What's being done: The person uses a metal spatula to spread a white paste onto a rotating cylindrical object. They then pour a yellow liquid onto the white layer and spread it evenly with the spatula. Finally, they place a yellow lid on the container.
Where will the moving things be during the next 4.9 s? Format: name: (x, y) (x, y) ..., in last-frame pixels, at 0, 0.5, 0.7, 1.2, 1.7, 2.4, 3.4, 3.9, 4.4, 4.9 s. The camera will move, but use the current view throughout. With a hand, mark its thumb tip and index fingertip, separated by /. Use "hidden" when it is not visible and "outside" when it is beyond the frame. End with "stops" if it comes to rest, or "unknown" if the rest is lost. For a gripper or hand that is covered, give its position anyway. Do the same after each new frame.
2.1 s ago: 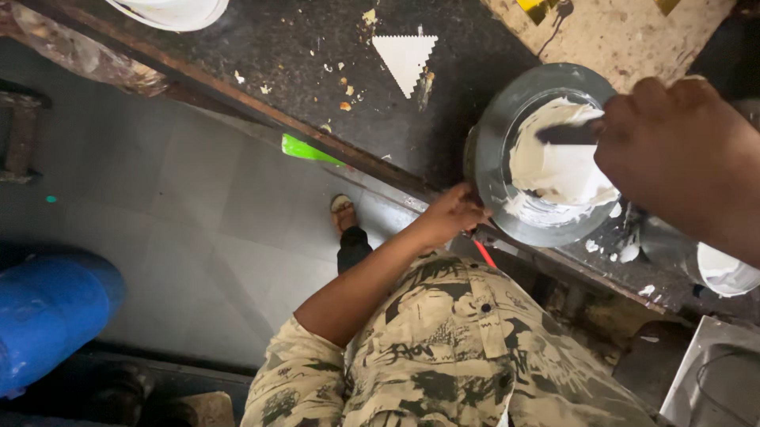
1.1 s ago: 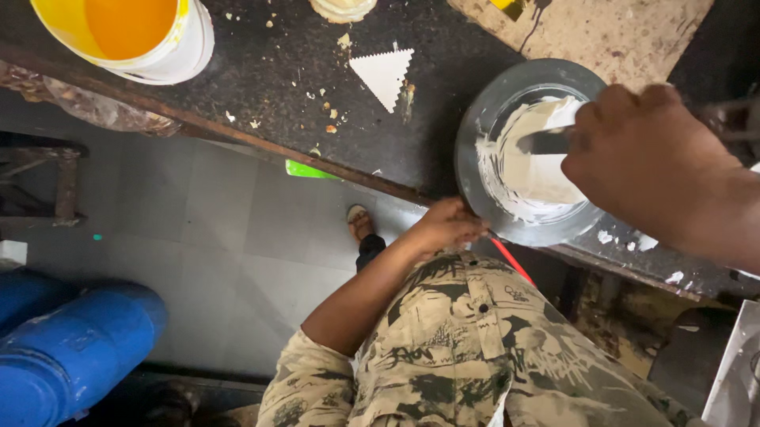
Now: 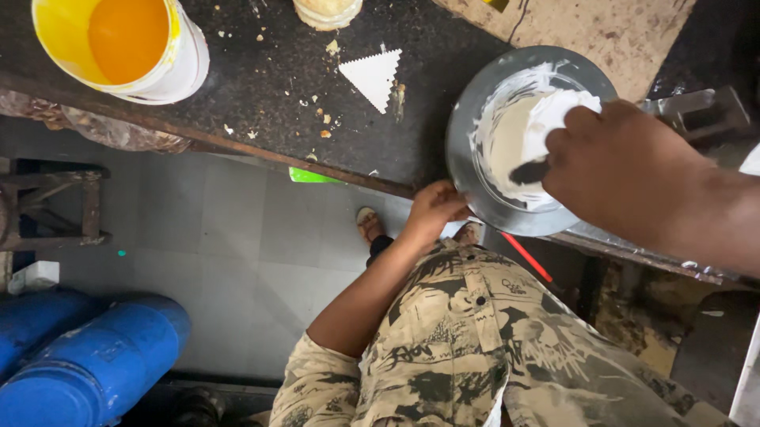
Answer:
metal icing spatula: (537, 171) (534, 161) (542, 172) (540, 171) (534, 162) (532, 174) (533, 162) (537, 152) (541, 170) (552, 198)
round grey cake turntable: (532, 141) (532, 144) (535, 144) (535, 145) (533, 144) (533, 149) (529, 149) (528, 147) (524, 157) (530, 150)
white frosted cake: (546, 139) (544, 141) (547, 140) (547, 141) (544, 139) (543, 143) (540, 145) (538, 144) (533, 155) (550, 145)
left hand: (464, 198)/(465, 192) (465, 202)/(465, 196) (464, 198)/(464, 192) (462, 199)/(462, 191) (466, 202)/(468, 197) (463, 201)/(465, 188) (467, 206)/(469, 206) (468, 211)/(465, 213) (457, 208)/(463, 210) (411, 160)/(468, 166)
right hand: (608, 184)/(608, 179) (613, 176)/(605, 167) (614, 183)/(613, 175) (616, 183)/(610, 174) (618, 174)/(615, 166) (610, 185)/(606, 174) (626, 175)/(603, 162) (615, 170)/(607, 161) (610, 199)/(609, 191) (620, 217)/(613, 210)

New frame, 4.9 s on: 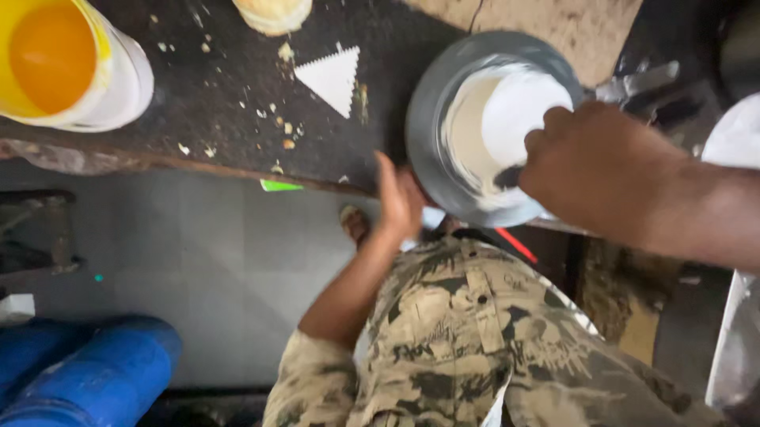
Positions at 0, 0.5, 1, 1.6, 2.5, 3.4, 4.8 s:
metal icing spatula: (513, 177) (511, 172) (512, 167) (505, 164) (601, 157) (699, 211) (541, 179)
round grey cake turntable: (495, 129) (492, 125) (498, 125) (490, 119) (472, 132) (442, 136) (465, 129)
white frosted cake: (514, 122) (515, 122) (516, 120) (507, 113) (478, 123) (443, 127) (472, 120)
left hand: (378, 154)/(438, 152) (368, 152)/(426, 146) (358, 146)/(413, 130) (366, 121)/(406, 104) (385, 153)/(387, 155) (367, 177)/(365, 171) (408, 202)/(402, 200)
right hand: (580, 188)/(573, 181) (584, 183)/(577, 178) (585, 176)/(575, 169) (585, 172)/(573, 167) (603, 214)/(618, 186) (711, 226)/(695, 219) (559, 218)/(560, 189)

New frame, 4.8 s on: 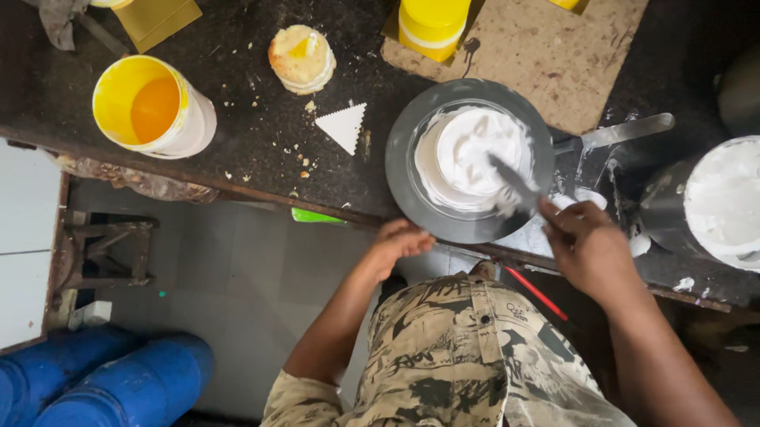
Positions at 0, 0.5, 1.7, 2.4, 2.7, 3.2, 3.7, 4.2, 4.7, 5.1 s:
metal icing spatula: (526, 193) (525, 196) (524, 199) (518, 169) (519, 167) (502, 197) (538, 191) (497, 180) (510, 170) (496, 181)
round grey cake turntable: (469, 161) (466, 160) (461, 155) (451, 153) (457, 152) (462, 151) (476, 150) (450, 140) (460, 144) (464, 145)
white frosted cake: (475, 154) (472, 154) (470, 147) (456, 145) (465, 144) (469, 138) (483, 139) (453, 127) (462, 131) (467, 134)
left hand: (420, 226)/(416, 226) (398, 191)/(396, 192) (379, 190)/(363, 179) (386, 186)/(388, 182) (393, 190)/(394, 183) (381, 145)/(371, 134) (448, 78)/(439, 86) (462, 240)/(460, 248) (442, 220)/(444, 213) (430, 211)/(423, 200)
right hand: (547, 229)/(543, 201) (552, 223)/(548, 198) (535, 227)/(535, 200) (526, 213)/(523, 188) (530, 208)/(528, 184) (526, 227)/(524, 207) (552, 232)/(551, 203) (525, 212)/(518, 189) (539, 204)/(532, 182) (532, 217)/(523, 194)

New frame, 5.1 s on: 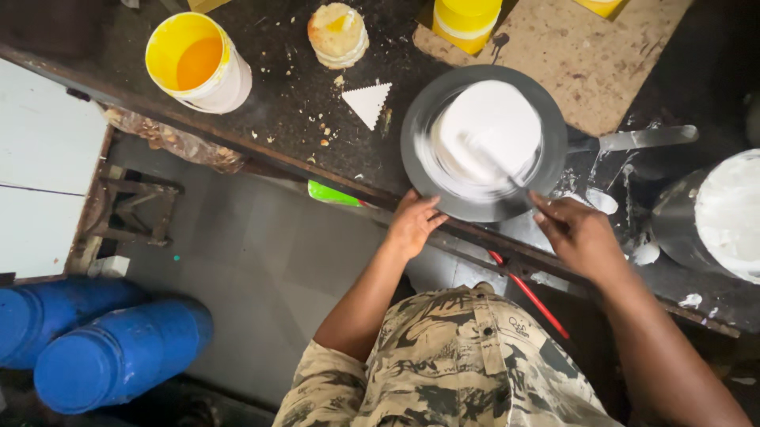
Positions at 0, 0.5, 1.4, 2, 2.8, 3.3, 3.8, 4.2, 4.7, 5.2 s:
metal icing spatula: (508, 178) (454, 177) (467, 170) (471, 160) (473, 157) (474, 159) (479, 160) (485, 158) (489, 158) (492, 156)
round grey cake turntable: (483, 144) (495, 152) (492, 147) (503, 140) (496, 140) (498, 144) (497, 140) (500, 135) (500, 135) (506, 138)
white frosted cake: (488, 133) (500, 136) (503, 137) (515, 133) (510, 132) (512, 136) (513, 134) (517, 128) (519, 127) (524, 129)
left hand: (439, 203)/(434, 192) (454, 202)/(477, 208) (402, 174)/(456, 182) (397, 165)/(453, 166) (375, 157)/(429, 141) (370, 158)/(424, 141) (370, 140)/(429, 125) (408, 150)/(456, 149) (411, 150)/(455, 146) (450, 158)/(455, 147)
right hand: (538, 218)/(532, 195) (509, 169)/(515, 165) (503, 155)/(506, 158) (509, 144)/(506, 151) (515, 145)/(514, 149) (522, 150)/(522, 155) (519, 152)/(517, 159) (529, 144)/(528, 148) (534, 143)/(530, 146) (535, 141)/(531, 143)

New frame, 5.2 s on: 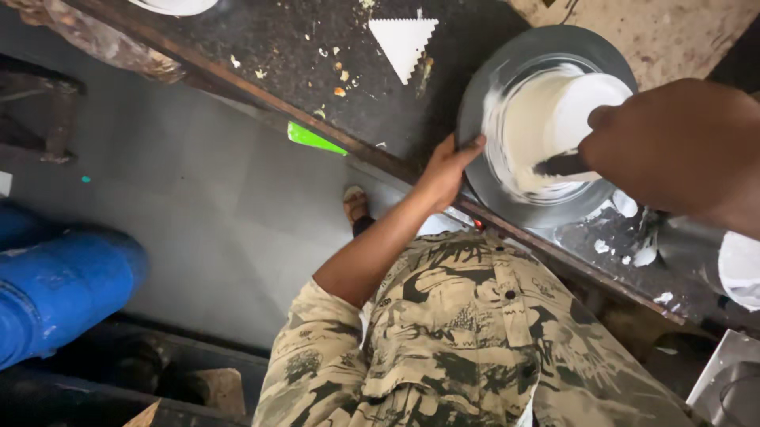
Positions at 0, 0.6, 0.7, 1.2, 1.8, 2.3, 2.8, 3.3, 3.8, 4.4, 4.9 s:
metal icing spatula: (569, 164) (563, 112) (561, 146) (561, 139) (557, 144) (554, 146) (551, 132) (556, 130) (562, 155) (560, 117) (568, 165)
round grey cake turntable: (549, 127) (548, 136) (551, 137) (550, 140) (549, 136) (547, 142) (541, 137) (543, 137) (546, 138) (544, 139) (538, 120)
white frosted cake: (572, 122) (568, 141) (569, 139) (566, 142) (564, 138) (561, 142) (556, 138) (559, 138) (564, 138) (559, 139) (559, 115)
left hand: (481, 138)/(483, 123) (451, 138)/(480, 139) (448, 133)/(478, 135) (439, 140)/(468, 149) (455, 144)/(479, 156) (462, 160)/(476, 162) (464, 155)/(475, 159) (474, 163)/(480, 161) (489, 199)/(486, 185) (491, 212)/(491, 205) (428, 137)/(476, 147)
right hand: (635, 161)/(623, 160) (621, 132)/(612, 122) (619, 151)/(625, 151) (617, 148)/(587, 135) (610, 138)/(580, 135) (616, 158)/(603, 151) (610, 149)/(595, 137) (616, 134)/(616, 132) (621, 147)/(620, 140) (625, 135)/(623, 128) (638, 174)/(643, 174)

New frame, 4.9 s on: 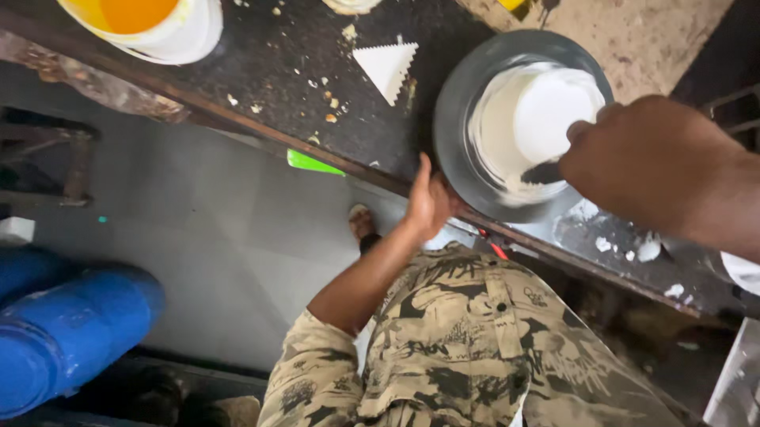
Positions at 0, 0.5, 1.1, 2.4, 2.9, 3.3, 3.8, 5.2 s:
metal icing spatula: (549, 173) (548, 168) (557, 162) (699, 345) (576, 330) (586, 192) (569, 191) (557, 258)
round grey cake turntable: (524, 127) (527, 127) (534, 120) (530, 162) (493, 132) (477, 167) (499, 142) (478, 107)
white frosted cake: (544, 120) (551, 122) (557, 116) (538, 152) (500, 121) (482, 156) (505, 129) (486, 93)
left hand: (416, 152)/(466, 157) (409, 142)/(455, 139) (393, 142)/(435, 123) (461, 141)/(461, 133) (427, 101)/(421, 93) (476, 83)/(468, 88) (457, 244)/(451, 235) (416, 175)/(413, 165)
right hand: (617, 178)/(623, 178) (611, 167)/(608, 166) (627, 174)/(618, 175) (665, 367)/(684, 368) (577, 338)/(564, 330) (578, 229)/(599, 194) (563, 220)/(579, 184) (550, 287)/(551, 276)

